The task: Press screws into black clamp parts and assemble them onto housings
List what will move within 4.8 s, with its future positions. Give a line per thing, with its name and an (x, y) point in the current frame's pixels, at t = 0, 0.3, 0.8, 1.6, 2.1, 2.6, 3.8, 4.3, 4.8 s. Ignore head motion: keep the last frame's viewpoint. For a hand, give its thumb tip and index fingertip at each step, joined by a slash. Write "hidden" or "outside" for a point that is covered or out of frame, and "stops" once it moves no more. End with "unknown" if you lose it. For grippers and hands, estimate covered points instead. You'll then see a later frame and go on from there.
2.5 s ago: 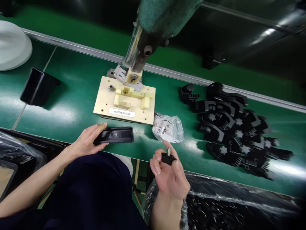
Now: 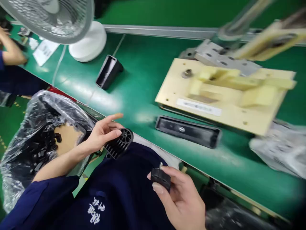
black ribbed clamp bracket: (119, 143) (158, 170) (160, 171) (216, 177) (298, 185) (239, 89) (249, 92) stops
black knob with threaded stud: (161, 178) (162, 183) (160, 176) (205, 185) (259, 178) (216, 90) (220, 93) stops
small metal screw: hidden hidden hidden hidden hidden hidden outside outside (246, 195)
left hand: (121, 131)/(122, 114) (153, 164)/(157, 145) (151, 162)/(161, 144) (169, 152)/(185, 138) (178, 139)/(193, 127) (159, 132)/(171, 120) (137, 122)/(140, 112) unknown
right hand: (152, 181)/(153, 163) (163, 189)/(155, 171) (160, 178)/(157, 165) (190, 179)/(214, 169) (239, 166)/(305, 170) (209, 93)/(225, 76) outside outside (244, 188)/(243, 199)

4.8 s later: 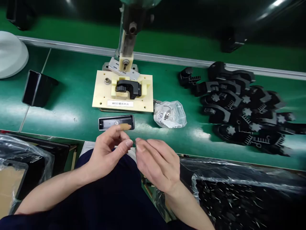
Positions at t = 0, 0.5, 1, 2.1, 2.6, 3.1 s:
small metal screw: (134, 146) (127, 142) (126, 141) (123, 73) stops
left hand: (132, 140)/(132, 128) (126, 136)/(124, 121) (125, 137)/(132, 127) (124, 70)/(122, 47) (124, 69)/(120, 46) (128, 71)/(124, 39)
right hand: (135, 143)/(131, 149) (130, 142)/(128, 144) (126, 137)/(126, 141) (125, 71)/(123, 77) (126, 70)/(126, 79) (126, 69)/(126, 79)

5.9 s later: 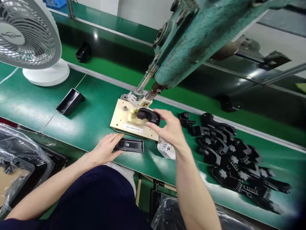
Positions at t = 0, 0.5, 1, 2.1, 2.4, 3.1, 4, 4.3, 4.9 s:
black rectangular housing: (129, 146) (130, 145) (130, 146) (136, 165) (141, 172) (139, 180) (116, 155) (108, 153) (85, 189)
black ribbed clamp bracket: (149, 116) (160, 177) (156, 195) (173, 160) (168, 157) (159, 149) (143, 167) (123, 161) (96, 184)
black knob with threaded stud: (142, 116) (163, 172) (159, 182) hidden hidden hidden hidden hidden hidden
left hand: (121, 147)/(125, 135) (123, 147)/(126, 136) (125, 151)/(127, 134) (135, 174)/(134, 159) (137, 178)/(140, 158) (140, 183)/(136, 185) (115, 143)/(116, 154) (112, 154)/(112, 152) (91, 172)/(86, 190)
right hand: (147, 121)/(151, 110) (170, 174)/(151, 166) (157, 188)/(145, 179) (148, 172)/(163, 154) unknown

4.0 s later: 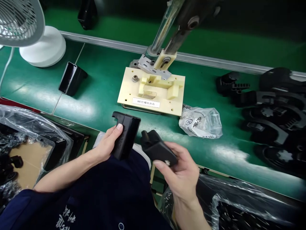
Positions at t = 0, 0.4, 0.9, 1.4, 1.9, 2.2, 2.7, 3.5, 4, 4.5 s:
black rectangular housing: (126, 135) (117, 133) (100, 165) (97, 170) (100, 163) (99, 159) (100, 162) (98, 163) (98, 157) (99, 157)
black ribbed clamp bracket: (158, 148) (135, 140) (111, 161) (107, 163) (109, 168) (108, 169) (111, 164) (108, 158) (107, 160) (106, 155)
left hand: (123, 122)/(126, 134) (121, 135)/(123, 133) (104, 151)/(103, 166) (102, 152)/(106, 162) (105, 154)/(102, 164) (105, 155)/(102, 160) (105, 153)/(100, 165) (103, 149)/(103, 160) (104, 150)/(99, 160) unknown
right hand: (153, 157)/(160, 142) (133, 148)/(133, 146) (120, 163)/(119, 166) (117, 163)/(118, 170) (108, 175)/(116, 174) (109, 173)/(113, 174) (111, 169)/(114, 167) (116, 157)/(116, 161) (112, 164)/(115, 166) (112, 153)/(113, 156)

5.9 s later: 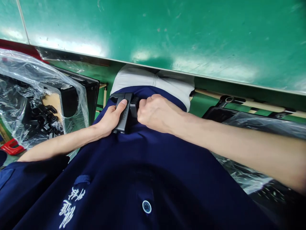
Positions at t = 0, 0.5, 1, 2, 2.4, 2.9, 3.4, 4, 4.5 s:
black rectangular housing: (123, 112) (121, 118) (121, 105) (111, 147) (120, 144) (119, 124) (124, 124) (129, 111) (127, 120)
black ribbed clamp bracket: (135, 107) (136, 107) (133, 114) (136, 133) (139, 130) (144, 129) (154, 131) (151, 122) (145, 134)
right hand: (148, 111)/(150, 118) (150, 115)/(155, 120) (137, 119)/(143, 119) (135, 130)/(126, 115) (142, 122)/(133, 116) (133, 128)/(133, 121) (142, 130)/(139, 117) (147, 122)/(149, 105) (148, 127)/(143, 127)

